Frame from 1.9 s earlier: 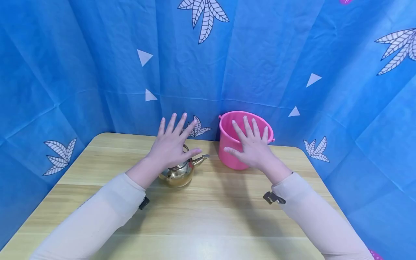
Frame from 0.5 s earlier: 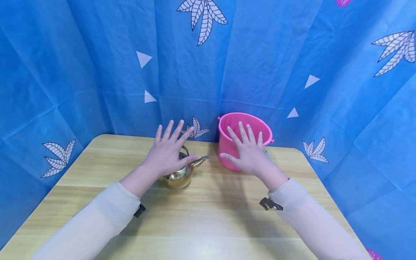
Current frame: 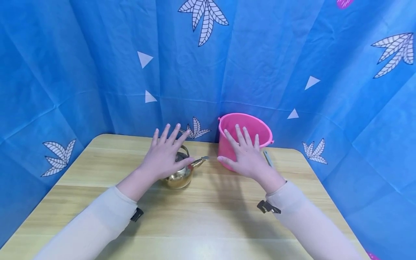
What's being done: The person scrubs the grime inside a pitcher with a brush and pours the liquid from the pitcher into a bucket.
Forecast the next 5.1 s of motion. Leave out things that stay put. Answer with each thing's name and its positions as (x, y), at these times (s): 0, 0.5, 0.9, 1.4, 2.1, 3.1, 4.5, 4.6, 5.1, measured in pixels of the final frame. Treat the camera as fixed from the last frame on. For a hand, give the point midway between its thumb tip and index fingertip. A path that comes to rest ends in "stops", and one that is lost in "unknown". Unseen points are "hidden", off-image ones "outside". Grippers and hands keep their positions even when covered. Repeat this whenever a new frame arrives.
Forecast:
left hand: (189, 145) (181, 148) (177, 149) unknown
right hand: (219, 144) (215, 147) (212, 149) (209, 151) (204, 152) (191, 158) (181, 160) (180, 160) (176, 161)

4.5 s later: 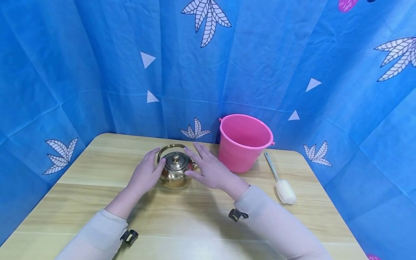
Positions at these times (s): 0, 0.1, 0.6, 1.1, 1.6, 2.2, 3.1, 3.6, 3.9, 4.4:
right hand: (182, 161) (181, 161) (176, 161) (174, 161) (170, 162) (168, 161) stops

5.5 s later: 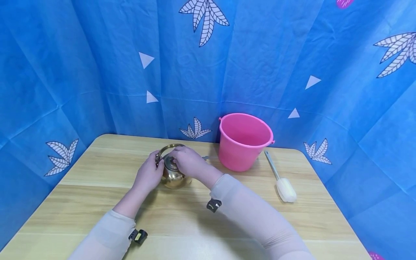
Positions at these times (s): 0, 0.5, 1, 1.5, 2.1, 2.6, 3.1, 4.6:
round metal teapot lid: (173, 162) (173, 162) (173, 161) (174, 161) (176, 162) (179, 163) (183, 166) (198, 174)
right hand: (168, 160) (168, 159) (168, 157) (170, 157) (172, 159) (174, 160) (178, 163) (192, 172)

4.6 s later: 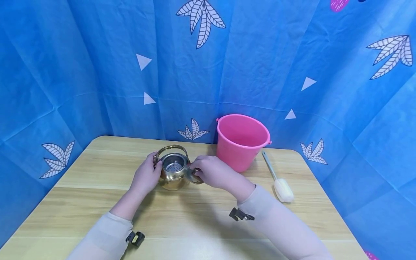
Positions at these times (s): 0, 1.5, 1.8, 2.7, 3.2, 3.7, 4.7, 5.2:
round metal teapot lid: (196, 175) (212, 181) (216, 183) (226, 189) (230, 195) (232, 200) (233, 208) (232, 209)
right hand: (190, 173) (209, 183) (213, 184) (226, 191) (229, 196) (229, 200) (230, 208) (230, 209)

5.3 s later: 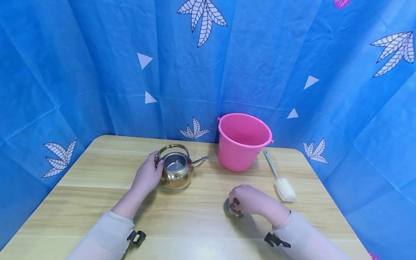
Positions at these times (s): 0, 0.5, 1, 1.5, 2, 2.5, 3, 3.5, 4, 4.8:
right hand: (232, 208) (232, 209) (232, 209) (232, 207) (233, 205) (230, 200) (228, 196) (224, 189) (217, 184) (205, 177)

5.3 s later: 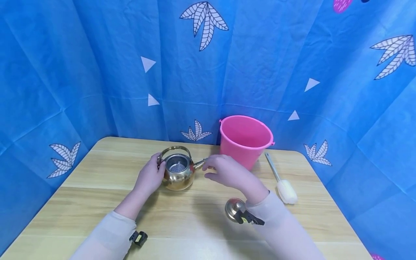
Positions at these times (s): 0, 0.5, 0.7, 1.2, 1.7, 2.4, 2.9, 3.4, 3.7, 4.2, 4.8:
right hand: (201, 175) (194, 172) (191, 172) (187, 170) (182, 170) (177, 171) (173, 174) (170, 175) stops

